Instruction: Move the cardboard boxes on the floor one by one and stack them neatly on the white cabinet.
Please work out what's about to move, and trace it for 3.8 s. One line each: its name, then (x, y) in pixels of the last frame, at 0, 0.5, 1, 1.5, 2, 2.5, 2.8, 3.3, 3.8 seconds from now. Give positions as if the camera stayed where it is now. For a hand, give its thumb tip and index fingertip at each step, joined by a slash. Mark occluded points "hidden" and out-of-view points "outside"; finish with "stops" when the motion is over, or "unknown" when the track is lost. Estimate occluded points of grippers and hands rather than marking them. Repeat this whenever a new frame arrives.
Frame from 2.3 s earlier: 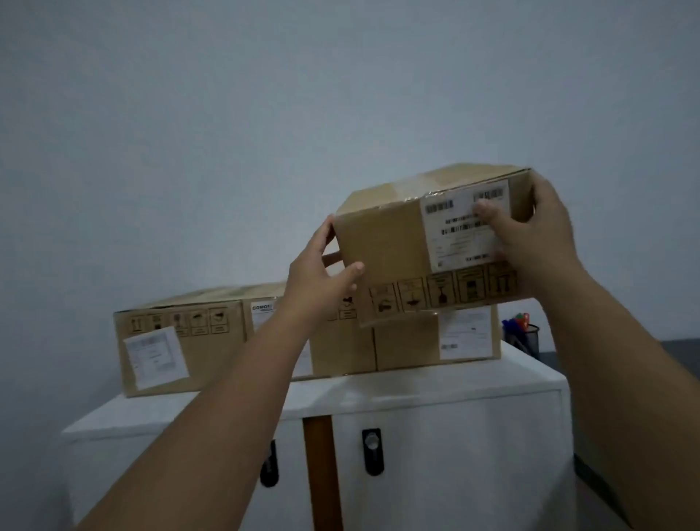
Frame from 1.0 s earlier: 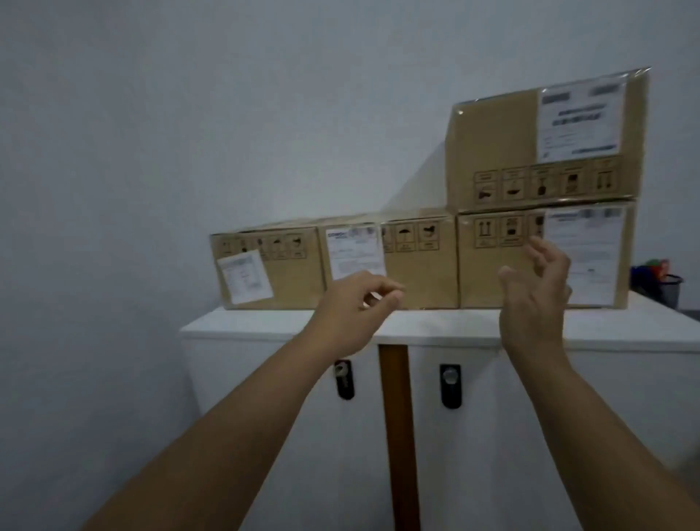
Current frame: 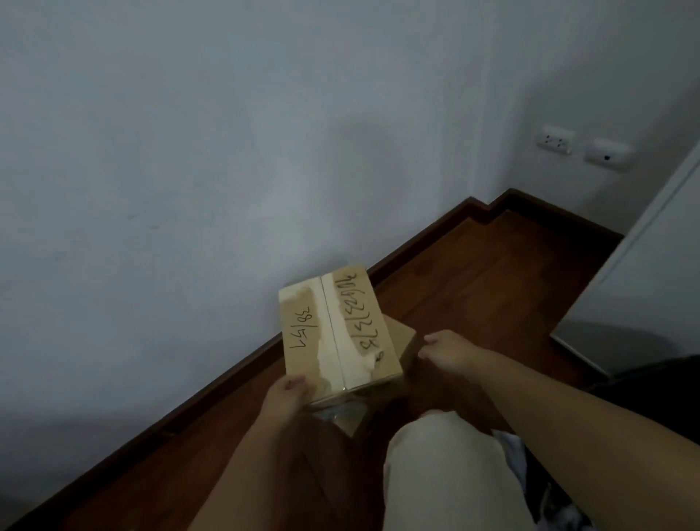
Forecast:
cardboard box with handwritten numbers: (337, 339) (334, 328) (492, 76) hidden hidden hidden hidden hidden hidden
left hand: (309, 385)/(305, 380) (320, 370)/(301, 382) (371, 205)/(340, 223) unknown
right hand: (421, 351)/(416, 356) (388, 333)/(398, 333) (551, 146)/(587, 122) unknown

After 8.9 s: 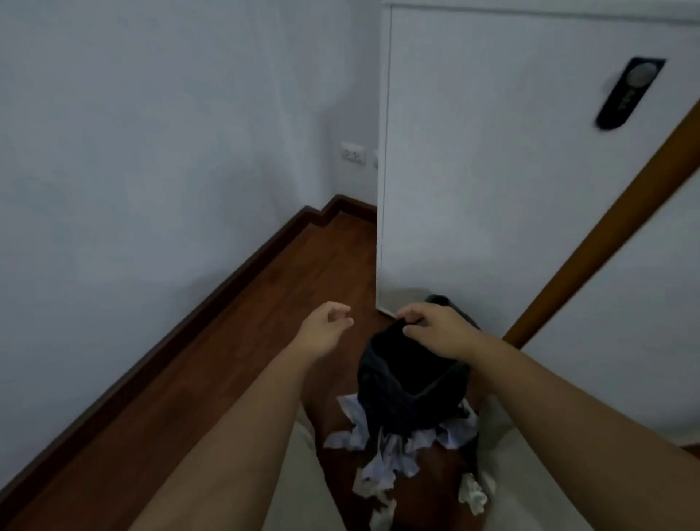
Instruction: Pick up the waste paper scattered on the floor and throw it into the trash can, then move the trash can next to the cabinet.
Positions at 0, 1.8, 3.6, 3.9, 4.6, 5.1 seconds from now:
cream crumpled paper scraps: (375, 498) (402, 508) (421, 374) (421, 374) hidden hidden
small cream paper wad: (472, 494) (458, 448) (444, 371) (444, 371) hidden hidden
bunch of white crumpled paper: (386, 462) (386, 462) (363, 466) (380, 342) (411, 361) (411, 361)
white crumpled paper sheet: (458, 429) (458, 429) (485, 415) (453, 324) (428, 362) (428, 362)
twisted white paper strip: (349, 425) (349, 425) (349, 425) (349, 425) (349, 425) (367, 461)
white and cream paper scraps: (420, 442) (420, 442) (420, 442) (420, 442) (420, 442) (442, 469)
left hand: (351, 320)/(351, 314) (400, 502)/(402, 488) (379, 480)/(374, 477) (404, 374)/(400, 363) (354, 456)/(359, 442) (385, 487)/(377, 466)
right hand: (402, 329)/(395, 317) (447, 457)/(440, 443) (483, 428)/(483, 420) (454, 351)/(451, 326) (419, 437)/(448, 410) (439, 454)/(439, 444)

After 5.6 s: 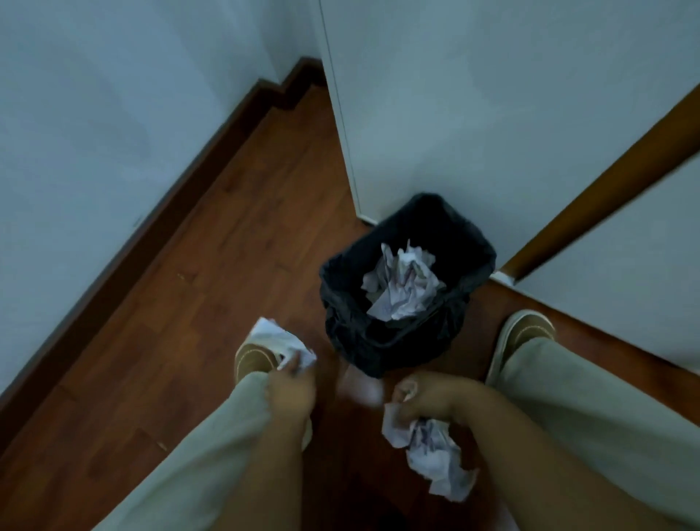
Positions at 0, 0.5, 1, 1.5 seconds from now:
trash can with black liner: (405, 285) (405, 285) (401, 294) (522, 341)
twisted white paper strip: (280, 343) (341, 220) (374, 296) (374, 296)
white and cream paper scraps: (431, 447) (425, 218) (411, 255) (411, 255)
left hand: (315, 360)/(309, 354) (380, 289)/(388, 247) (357, 310)/(350, 272) (495, 323)/(460, 282)
right hand: (400, 426)/(400, 419) (420, 197)/(422, 193) (469, 247)/(469, 244) (621, 383)/(638, 368)

